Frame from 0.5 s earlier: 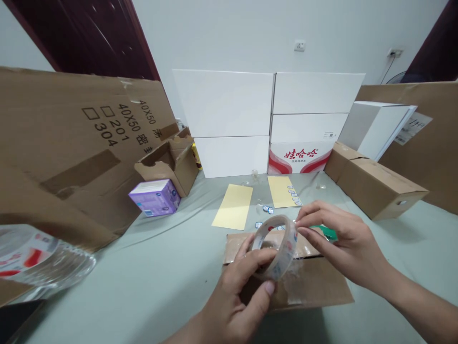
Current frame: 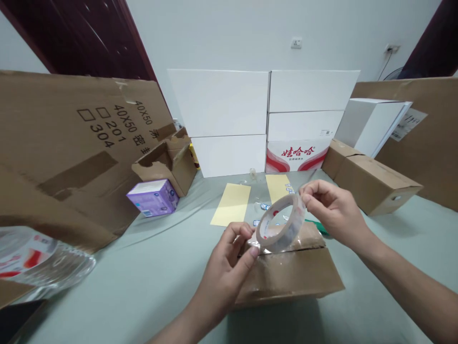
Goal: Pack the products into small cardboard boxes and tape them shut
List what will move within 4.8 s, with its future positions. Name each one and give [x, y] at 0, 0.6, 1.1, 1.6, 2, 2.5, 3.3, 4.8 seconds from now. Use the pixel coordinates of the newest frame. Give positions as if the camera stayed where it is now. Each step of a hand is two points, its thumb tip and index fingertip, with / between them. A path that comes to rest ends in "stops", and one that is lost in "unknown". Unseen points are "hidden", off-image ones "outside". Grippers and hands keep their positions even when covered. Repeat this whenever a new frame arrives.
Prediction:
roll of clear tape: [280, 224] [259, 216] [248, 224] [241, 228] [246, 229] [245, 224] [245, 221] [242, 220]
green utility knife: [319, 226] [319, 226] [319, 226] [319, 226] [319, 226] [319, 226] [319, 226] [265, 224]
left hand: [259, 242]/[254, 245] [240, 227]/[247, 233] [233, 209]/[242, 204] [244, 212]/[248, 207] [252, 213]/[257, 210] [246, 212]/[245, 203] [244, 212]/[243, 200] [235, 210]/[240, 204]
right hand: [301, 196]/[305, 203] [297, 221]/[299, 228] [298, 248]/[297, 258] [289, 242]/[286, 258] [286, 255]/[284, 262] [284, 292]/[268, 260] [279, 322]/[257, 255] [282, 230]/[269, 228]

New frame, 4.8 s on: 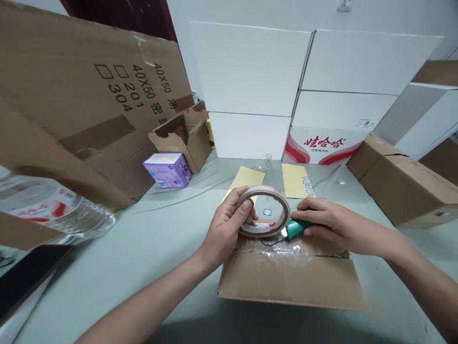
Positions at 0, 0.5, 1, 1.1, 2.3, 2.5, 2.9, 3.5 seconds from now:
roll of clear tape: [263, 212] [203, 220] [214, 230] [214, 230] hidden hidden hidden hidden
small brown cardboard box: [290, 269] [290, 269] [290, 269] [291, 261] [280, 282] [291, 285] [291, 293] [292, 299]
green utility knife: [299, 227] [323, 215] [361, 232] [376, 239] stops
blue-edged white label sticker: hidden hidden hidden hidden [299, 219] [316, 208] [350, 324] [321, 316]
left hand: [254, 198]/[257, 192] [201, 207]/[203, 218] [267, 307]/[273, 227] outside/[317, 238] [271, 324]/[319, 246] [239, 327]/[300, 211] [225, 334]/[299, 213] [228, 329]/[300, 213]
right hand: [302, 229]/[285, 223] [324, 218]/[321, 215] [307, 209]/[304, 205] [289, 203]/[289, 197] [296, 216]/[295, 212] [317, 205]/[313, 209] [350, 303]/[351, 318] [309, 310]/[314, 232]

